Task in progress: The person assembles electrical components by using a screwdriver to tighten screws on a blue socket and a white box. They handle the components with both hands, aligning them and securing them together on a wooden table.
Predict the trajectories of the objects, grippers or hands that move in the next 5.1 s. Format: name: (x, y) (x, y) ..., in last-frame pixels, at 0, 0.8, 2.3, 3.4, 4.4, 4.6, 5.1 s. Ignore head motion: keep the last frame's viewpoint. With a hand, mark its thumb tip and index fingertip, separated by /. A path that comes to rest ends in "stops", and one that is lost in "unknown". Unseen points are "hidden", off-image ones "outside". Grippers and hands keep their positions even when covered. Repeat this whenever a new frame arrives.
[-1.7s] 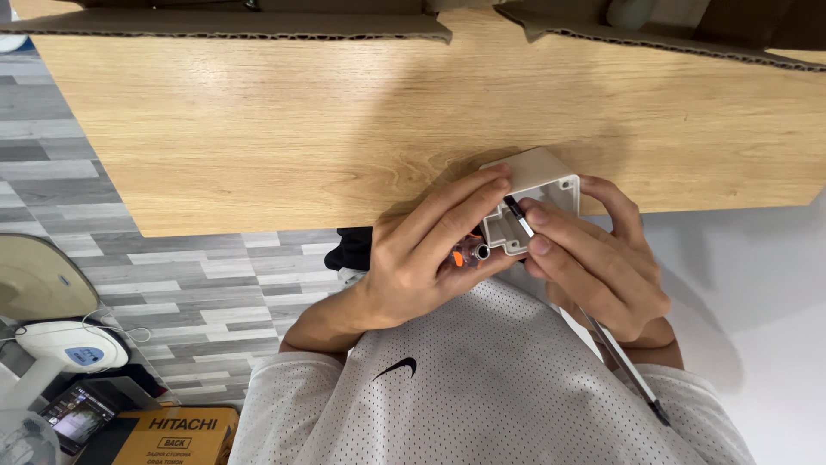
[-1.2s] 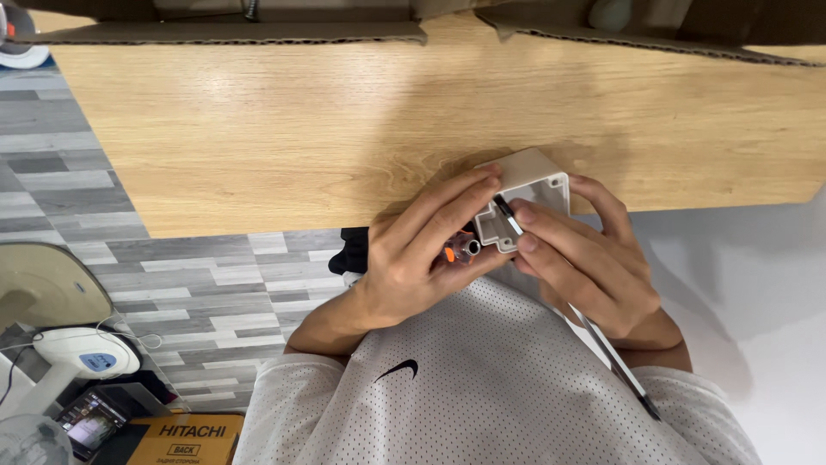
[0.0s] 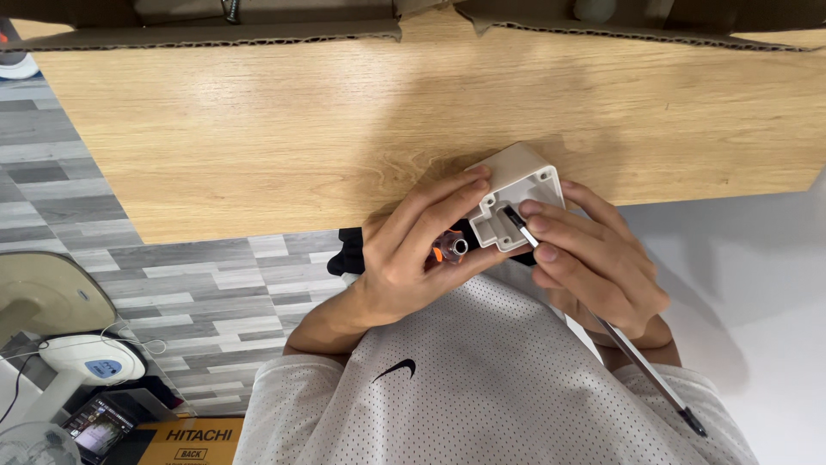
long metal screwdriver shaft: (603, 322) (577, 316) (579, 310) (581, 313) (582, 313) (632, 299) (661, 324)
right hand: (536, 274)/(543, 249) (518, 263)/(524, 249) (518, 257)/(524, 243) (513, 258)/(519, 245) (508, 257)/(518, 242) (546, 265)/(547, 245) (567, 297)/(562, 277)

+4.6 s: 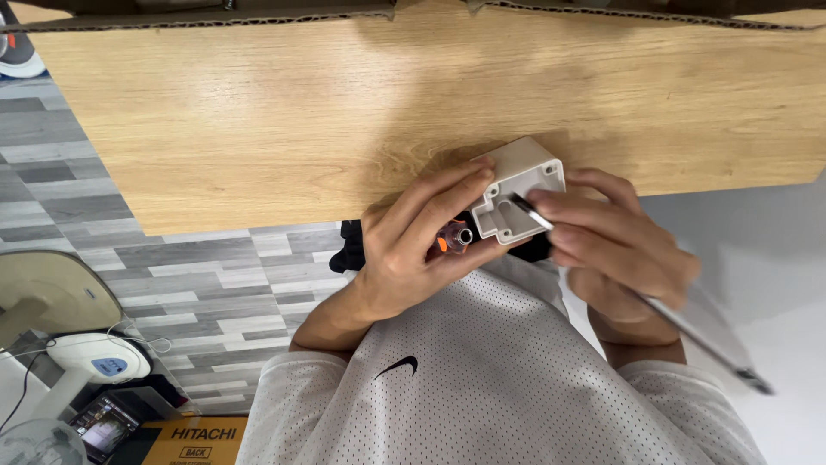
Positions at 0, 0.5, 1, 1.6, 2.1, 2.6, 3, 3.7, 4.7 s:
long metal screwdriver shaft: (638, 292) (667, 316) (656, 314) (657, 308) (657, 309) (640, 304) (635, 301) (636, 299) (712, 283)
orange and clear screwdriver handle: (452, 239) (455, 236) (455, 235) (457, 235) (463, 230) (460, 227) (457, 228) (463, 229) (455, 213)
left hand: (510, 236)/(482, 177) (519, 231)/(486, 175) (515, 233)/(486, 175) (515, 230)/(489, 173) (485, 216)/(501, 159) (475, 211)/(502, 157) (470, 209)/(501, 158) (463, 208)/(505, 160) (500, 215)/(498, 151)
right hand: (550, 257)/(551, 237) (571, 290)/(566, 270) (555, 268)/(556, 260) (552, 260)/(557, 257) (558, 269)/(560, 258) (546, 260)/(545, 249) (544, 260)/(541, 250) (541, 259)/(539, 250) (636, 246)/(626, 231)

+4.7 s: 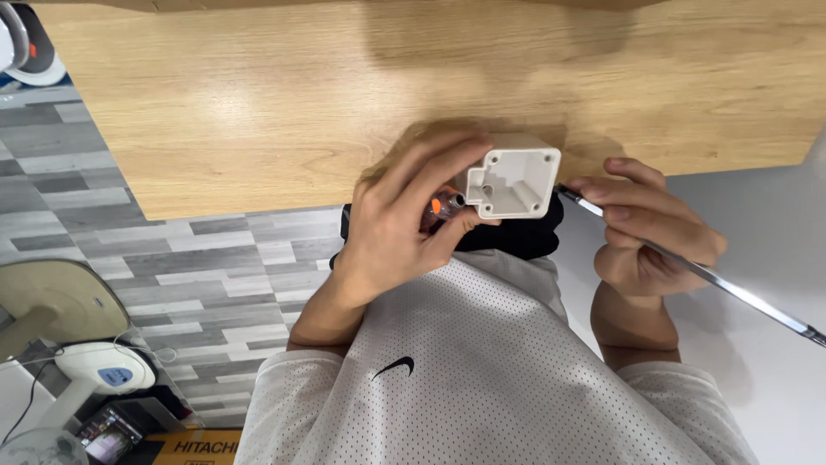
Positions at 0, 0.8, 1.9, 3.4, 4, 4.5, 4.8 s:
white plastic junction box: (512, 178) (513, 180) (507, 197) (507, 184) (508, 185) (496, 160) (474, 182)
long metal screwdriver shaft: (692, 266) (643, 258) (630, 264) (623, 247) (632, 245) (681, 204) (680, 225)
orange and clear screwdriver handle: (444, 204) (451, 207) (455, 215) (457, 200) (459, 204) (439, 188) (422, 214)
left hand: (486, 205)/(482, 145) (503, 221)/(490, 132) (519, 228)/(501, 153) (514, 215)/(502, 145) (517, 213)/(502, 147) (495, 197)/(482, 126) (429, 213)/(457, 158)
right hand: (619, 234)/(610, 220) (580, 212)/(568, 202) (552, 213)/(547, 209) (547, 185)/(546, 188) (550, 185)/(551, 187) (605, 175)/(592, 160) (631, 213)/(606, 188)

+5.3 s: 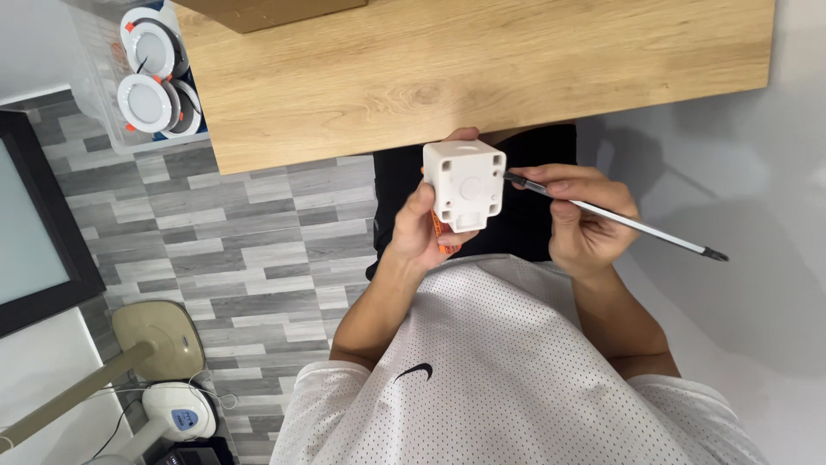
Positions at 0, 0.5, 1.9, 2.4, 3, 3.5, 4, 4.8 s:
white plastic junction box: (463, 185) (469, 195) (461, 190) (475, 188) (479, 189) (477, 191) (472, 183) outside
long metal screwdriver shaft: (614, 217) (632, 223) (616, 201) (582, 259) (583, 254) (582, 256) (597, 234) outside
orange and clear screwdriver handle: (438, 222) (434, 211) (429, 204) (439, 206) (442, 210) (442, 210) (440, 202) outside
left hand: (422, 189)/(473, 128) (436, 208)/(474, 137) (429, 198)/(466, 139) (444, 195)/(480, 142) (451, 198)/(482, 145) (452, 196)/(479, 145) (465, 205)/(473, 145) outside
right hand: (562, 202)/(555, 192) (566, 207)/(555, 201) (541, 191)/(532, 189) (507, 231)/(502, 226) (506, 228)/(504, 223) (503, 229)/(500, 224) (524, 230)/(514, 220) (587, 17)/(585, 25)

